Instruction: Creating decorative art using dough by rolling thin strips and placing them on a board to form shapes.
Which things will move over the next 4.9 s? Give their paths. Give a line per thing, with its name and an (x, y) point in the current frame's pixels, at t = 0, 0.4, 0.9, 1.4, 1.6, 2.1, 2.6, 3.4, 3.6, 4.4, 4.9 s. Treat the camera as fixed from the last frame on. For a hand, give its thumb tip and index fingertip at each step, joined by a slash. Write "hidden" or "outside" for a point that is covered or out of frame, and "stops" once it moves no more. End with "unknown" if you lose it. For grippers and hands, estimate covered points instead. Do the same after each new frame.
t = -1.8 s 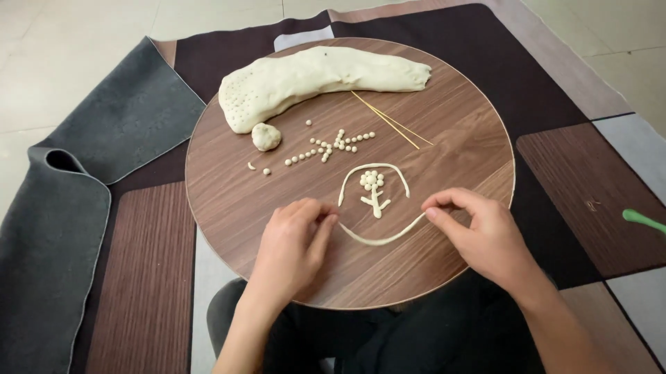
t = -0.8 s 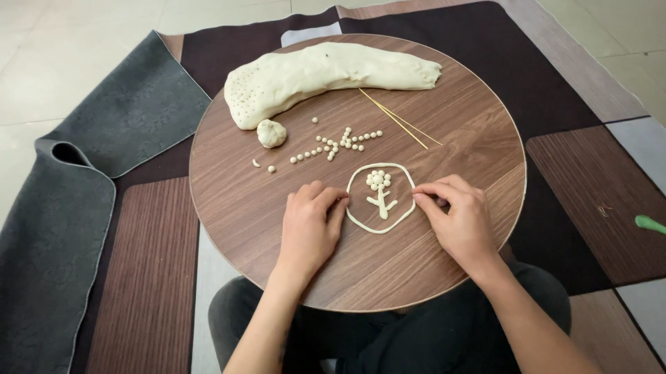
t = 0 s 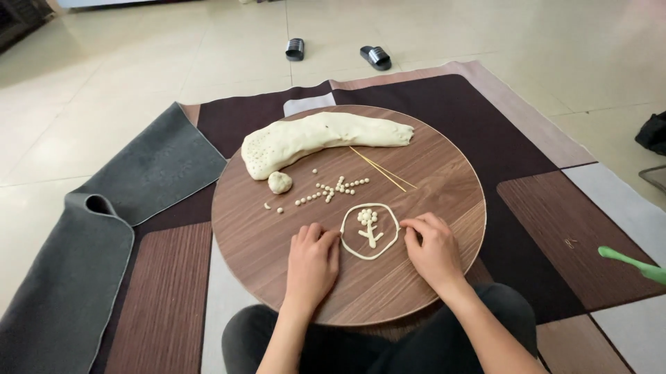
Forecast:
thin dough strip: hidden hidden hidden hidden hidden hidden hidden hidden hidden (413, 125) (449, 119)
left hand: (338, 241)/(340, 239) (341, 245)/(343, 239) (332, 246)/(335, 242) (340, 241)/(341, 233) (338, 239)/(340, 229) (323, 241)/(322, 231) (268, 238)/(261, 222) (230, 169)/(214, 164) (232, 168)/(226, 174) unknown
right hand: (410, 231)/(400, 228) (409, 238)/(401, 235) (409, 240)/(399, 236) (406, 236)/(403, 234) (408, 237)/(403, 235) (432, 225)/(435, 210) (426, 210)/(442, 193) (440, 147)/(457, 137) (431, 138)/(431, 130) (410, 122)/(409, 123) (457, 109)/(451, 113)

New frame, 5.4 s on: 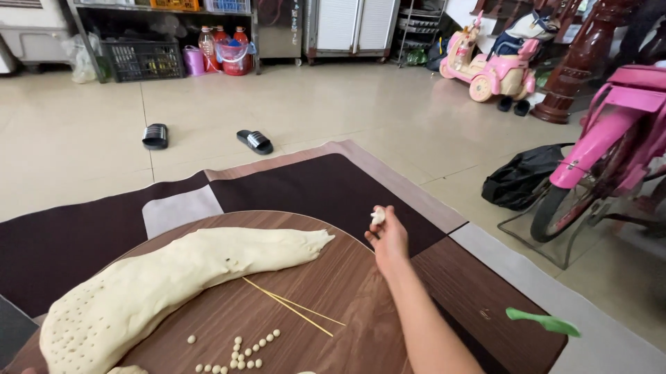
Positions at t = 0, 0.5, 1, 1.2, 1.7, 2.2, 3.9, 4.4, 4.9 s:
thin dough strip: (378, 216) (391, 290) outside outside outside outside hidden hidden hidden
left hand: (167, 189)/(167, 182) outside outside outside outside outside unknown
right hand: (387, 211)/(376, 210) (386, 293)/(392, 276) outside outside outside outside unknown

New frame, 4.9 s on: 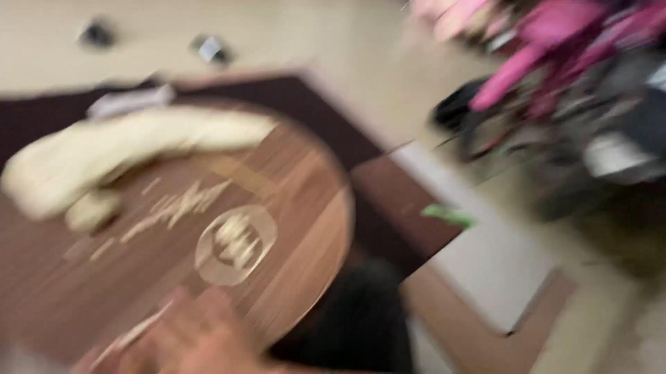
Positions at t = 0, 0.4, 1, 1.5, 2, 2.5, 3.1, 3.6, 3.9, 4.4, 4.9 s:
thin dough strip: hidden (128, 345) (149, 346) (149, 342) (156, 361) (141, 335) (168, 354) (152, 329) (165, 343) (163, 337) (156, 322)

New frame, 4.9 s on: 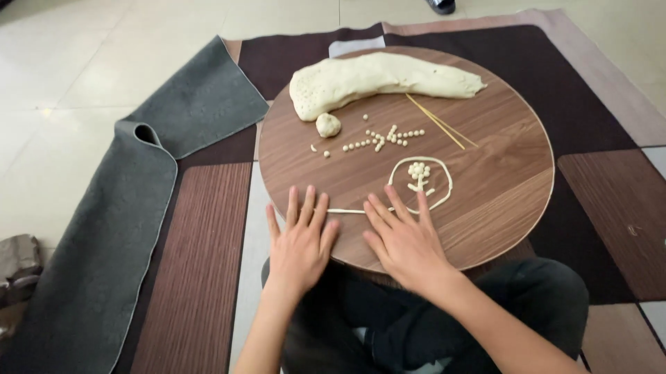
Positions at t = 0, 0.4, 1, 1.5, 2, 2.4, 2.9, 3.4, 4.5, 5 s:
thin dough strip: (348, 211) (348, 228) (337, 223) (344, 220) (351, 221) (354, 218) (338, 219) (329, 217) (334, 206) (320, 202)
left hand: (336, 226)/(323, 198) (350, 263)/(332, 229) (342, 242)/(325, 212) (338, 262)/(315, 221) (346, 234)/(327, 206) (336, 221)/(323, 198) (334, 260)/(317, 222) (320, 251)/(306, 214) (324, 222)/(311, 194) (317, 214)/(306, 189)
right hand: (366, 236)/(368, 206) (337, 263)/(334, 225) (344, 247)/(344, 214) (372, 263)/(375, 219) (363, 247)/(370, 212) (366, 241)/(374, 211) (327, 260)/(325, 220) (327, 263)/(327, 223) (354, 237)/(361, 204) (328, 219)/(332, 193)

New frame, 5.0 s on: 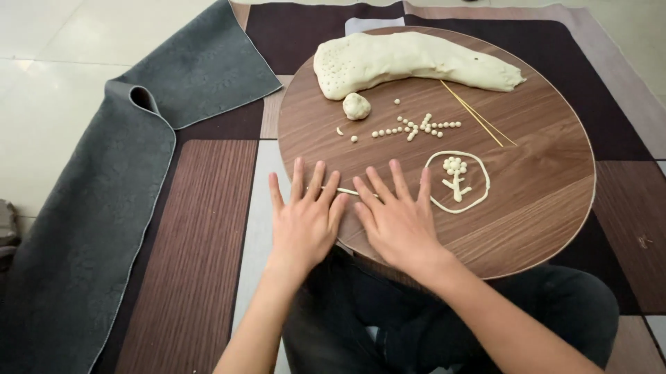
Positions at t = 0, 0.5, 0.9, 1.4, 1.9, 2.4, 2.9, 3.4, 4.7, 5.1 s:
thin dough strip: (349, 191) (361, 198) (353, 198) (368, 198) (363, 197) (359, 197) (373, 192) (346, 183) stops
left hand: (347, 205)/(334, 175) (340, 221)/(322, 191) (338, 227)/(321, 191) (368, 216)/(347, 186) (352, 216)/(337, 185) (331, 208)/(321, 183) (362, 207)/(344, 178) (350, 196)/(334, 172) (349, 207)/(333, 180) (334, 194)/(322, 171)
right hand: (356, 210)/(359, 181) (341, 229)/(342, 194) (363, 242)/(362, 204) (380, 221)/(382, 191) (389, 231)/(389, 198) (391, 216)/(390, 190) (348, 213)/(350, 183) (354, 203)/(354, 177) (353, 212)/(349, 185) (350, 202)/(349, 177)

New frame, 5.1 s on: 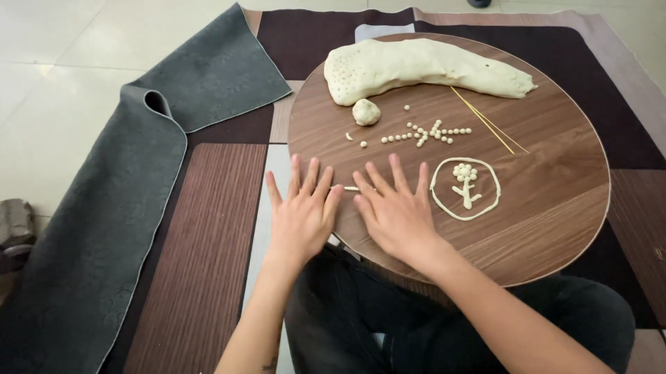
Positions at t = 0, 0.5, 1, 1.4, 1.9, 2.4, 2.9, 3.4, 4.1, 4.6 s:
thin dough strip: (352, 188) (369, 196) (372, 196) (368, 192) (361, 191) (363, 188) (370, 193) (378, 189) (481, 190) (475, 192)
left hand: (342, 194)/(329, 171) (378, 220)/(359, 189) (383, 236)/(361, 199) (366, 231)/(347, 196) (358, 209)/(343, 180) (345, 202)/(326, 176) (329, 205)/(321, 186) (332, 188)/(331, 190) (436, 172)/(437, 170) (432, 180)/(433, 179)
right hand: (358, 203)/(357, 178) (376, 220)/(373, 189) (384, 232)/(381, 195) (383, 228)/(380, 198) (379, 213)/(376, 187) (395, 212)/(395, 184) (424, 198)/(424, 184) (419, 191)/(426, 191) (530, 196)/(529, 193) (520, 198)/(519, 195)

